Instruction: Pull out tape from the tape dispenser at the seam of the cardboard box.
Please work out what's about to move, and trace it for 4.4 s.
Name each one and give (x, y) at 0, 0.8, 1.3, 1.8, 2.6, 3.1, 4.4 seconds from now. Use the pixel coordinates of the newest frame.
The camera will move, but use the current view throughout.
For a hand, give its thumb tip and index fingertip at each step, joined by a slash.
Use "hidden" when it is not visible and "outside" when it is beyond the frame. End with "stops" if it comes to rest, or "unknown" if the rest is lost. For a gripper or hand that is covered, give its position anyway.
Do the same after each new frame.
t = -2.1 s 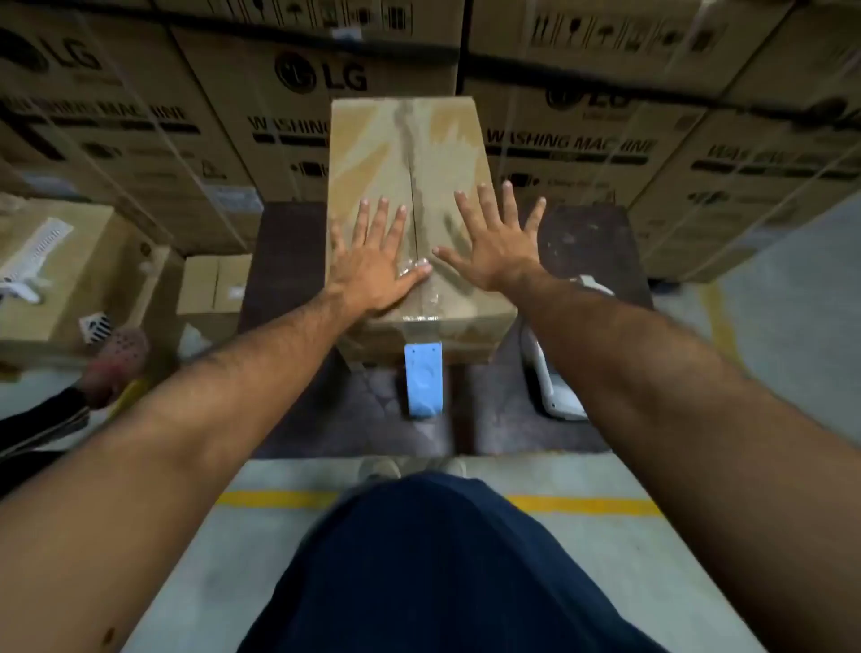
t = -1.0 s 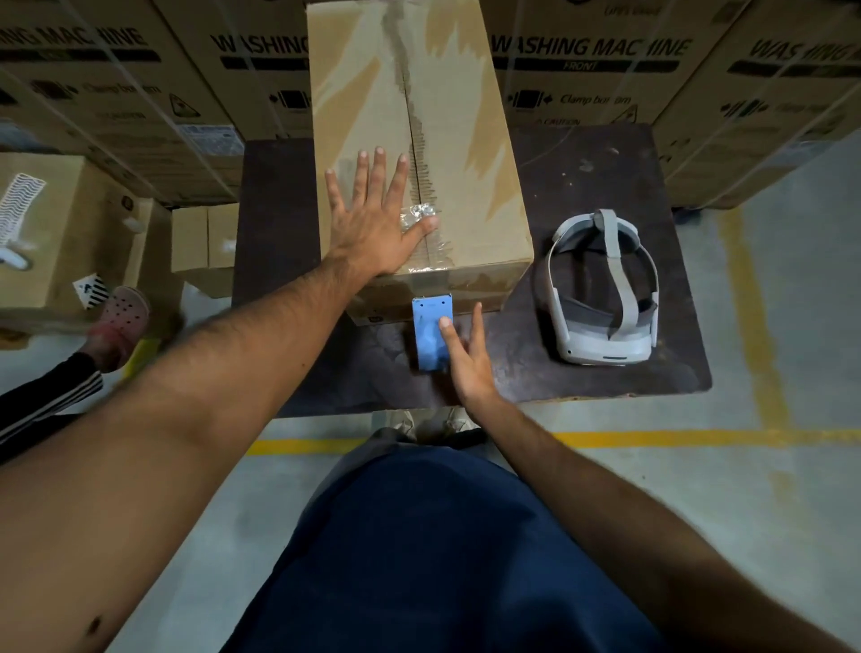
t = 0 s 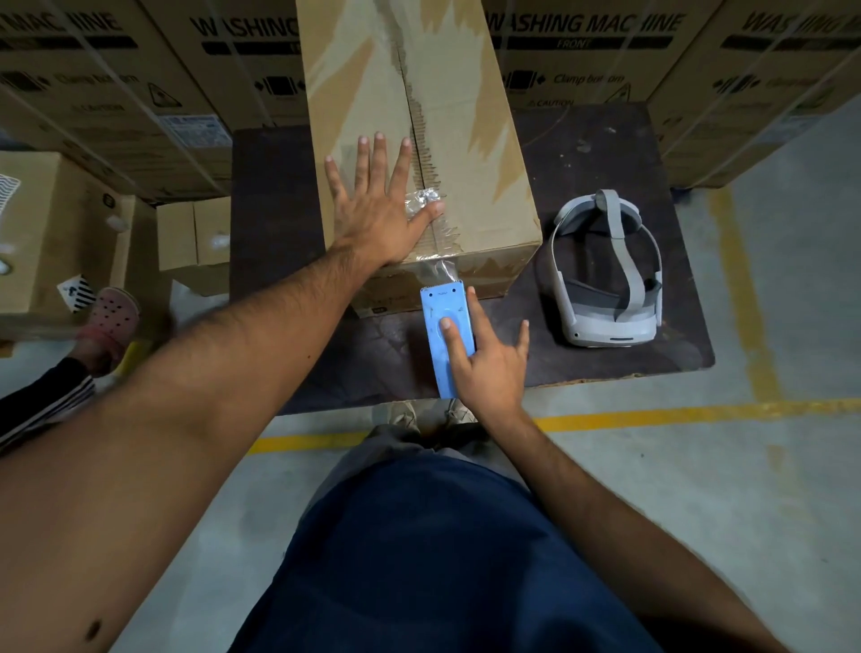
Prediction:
blue tape dispenser with clear tape roll: (448, 339) (452, 327) (446, 329) (443, 328) (444, 327) (444, 313) (435, 99)
left hand: (439, 199)/(401, 142) (441, 201)/(404, 143) (438, 200)/(401, 143) (438, 201)/(403, 144) (438, 199)/(403, 142) (425, 191)/(401, 138) (407, 192)/(386, 145)
right hand: (454, 317)/(474, 289) (449, 282)/(451, 304) (451, 289)/(472, 270) (453, 290)/(473, 263) (459, 297)/(479, 259) (464, 284)/(478, 237) (456, 69)/outside

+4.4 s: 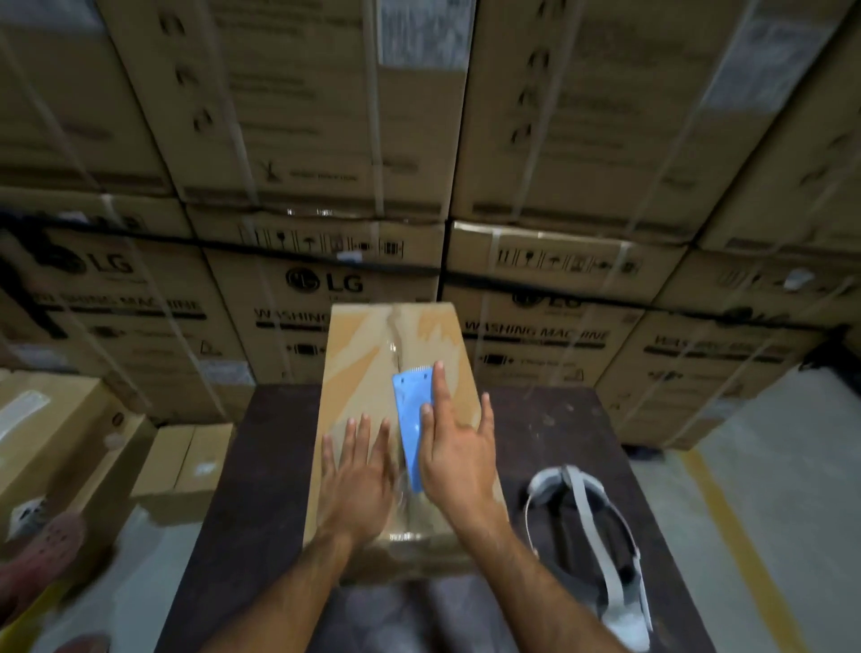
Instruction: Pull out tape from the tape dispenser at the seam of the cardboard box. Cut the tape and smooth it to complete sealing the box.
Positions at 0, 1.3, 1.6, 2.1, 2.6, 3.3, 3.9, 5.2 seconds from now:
blue tape dispenser with clear tape roll: (414, 425) (425, 434) (429, 427) (419, 420) (435, 417) (433, 429) (420, 435) (421, 423)
left hand: (390, 472)/(378, 429) (426, 425)/(415, 370) (419, 420)/(409, 396) (405, 404)/(393, 376) (419, 410)/(390, 380) (430, 410)/(421, 458) (428, 420)/(417, 470) (436, 425)/(415, 436)
right hand: (430, 407)/(441, 360) (424, 424)/(426, 384) (441, 418)/(433, 386) (416, 406)/(411, 377) (428, 388)/(429, 384) (441, 381)/(447, 383) (415, 383)/(421, 384) (413, 355)/(419, 354)

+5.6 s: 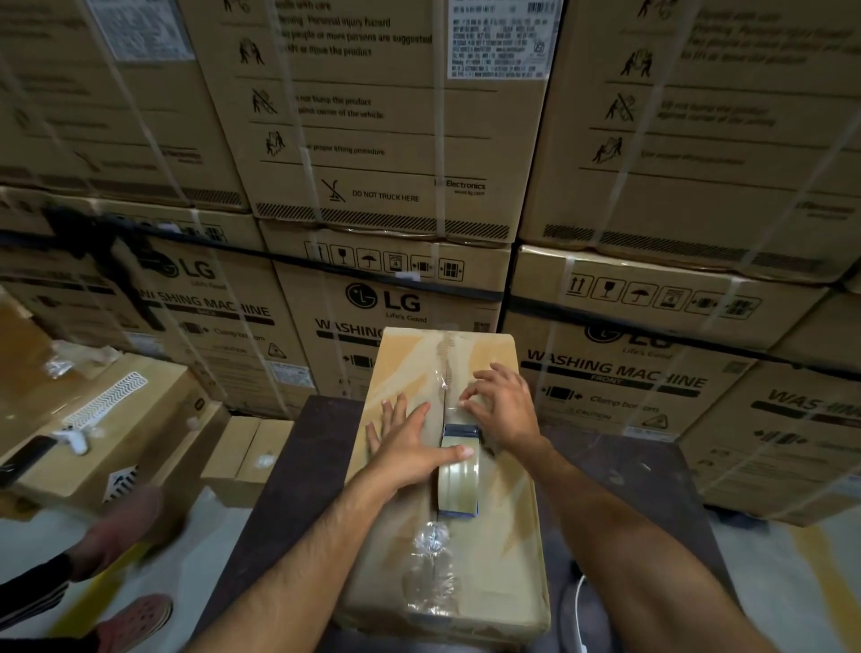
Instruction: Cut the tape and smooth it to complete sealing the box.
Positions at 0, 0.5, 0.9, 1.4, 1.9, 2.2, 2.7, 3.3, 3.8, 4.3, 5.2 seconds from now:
blue tape dispenser with clear tape roll: (459, 471) (458, 464) (458, 464) (458, 464) (458, 464) (458, 464) (458, 464) (458, 464) (458, 464) (458, 464) (462, 452)
left hand: (474, 444)/(430, 395) (454, 411)/(455, 398) (455, 404)/(456, 415) (456, 404)/(460, 407) (454, 397)/(455, 406) (458, 404)/(462, 408) (454, 398)/(458, 404) (455, 399)/(455, 405) (448, 412)/(449, 415) (425, 398)/(452, 375) (427, 516)/(413, 469)
right hand: (462, 402)/(463, 400) (468, 404)/(467, 402) (467, 404)/(466, 400) (468, 409)/(465, 401) (466, 413)/(460, 401) (471, 412)/(464, 403) (463, 403)/(464, 401) (463, 402)/(463, 407) (463, 408)/(466, 414) (482, 400)/(483, 386) (460, 466)/(469, 422)

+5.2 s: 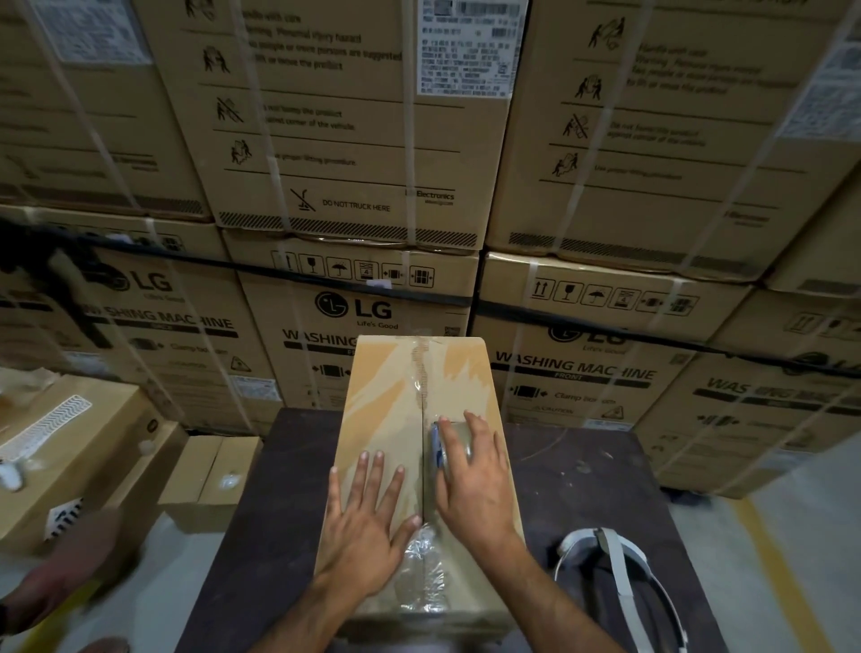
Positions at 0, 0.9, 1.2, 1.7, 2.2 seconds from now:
blue tape dispenser with clear tape roll: (447, 451) (526, 497) (525, 498) (535, 520) (535, 520)
right hand: (445, 465)/(450, 422) (522, 527)/(521, 489) (516, 523)/(524, 491) (509, 429)/(523, 396) (428, 464)/(440, 425)

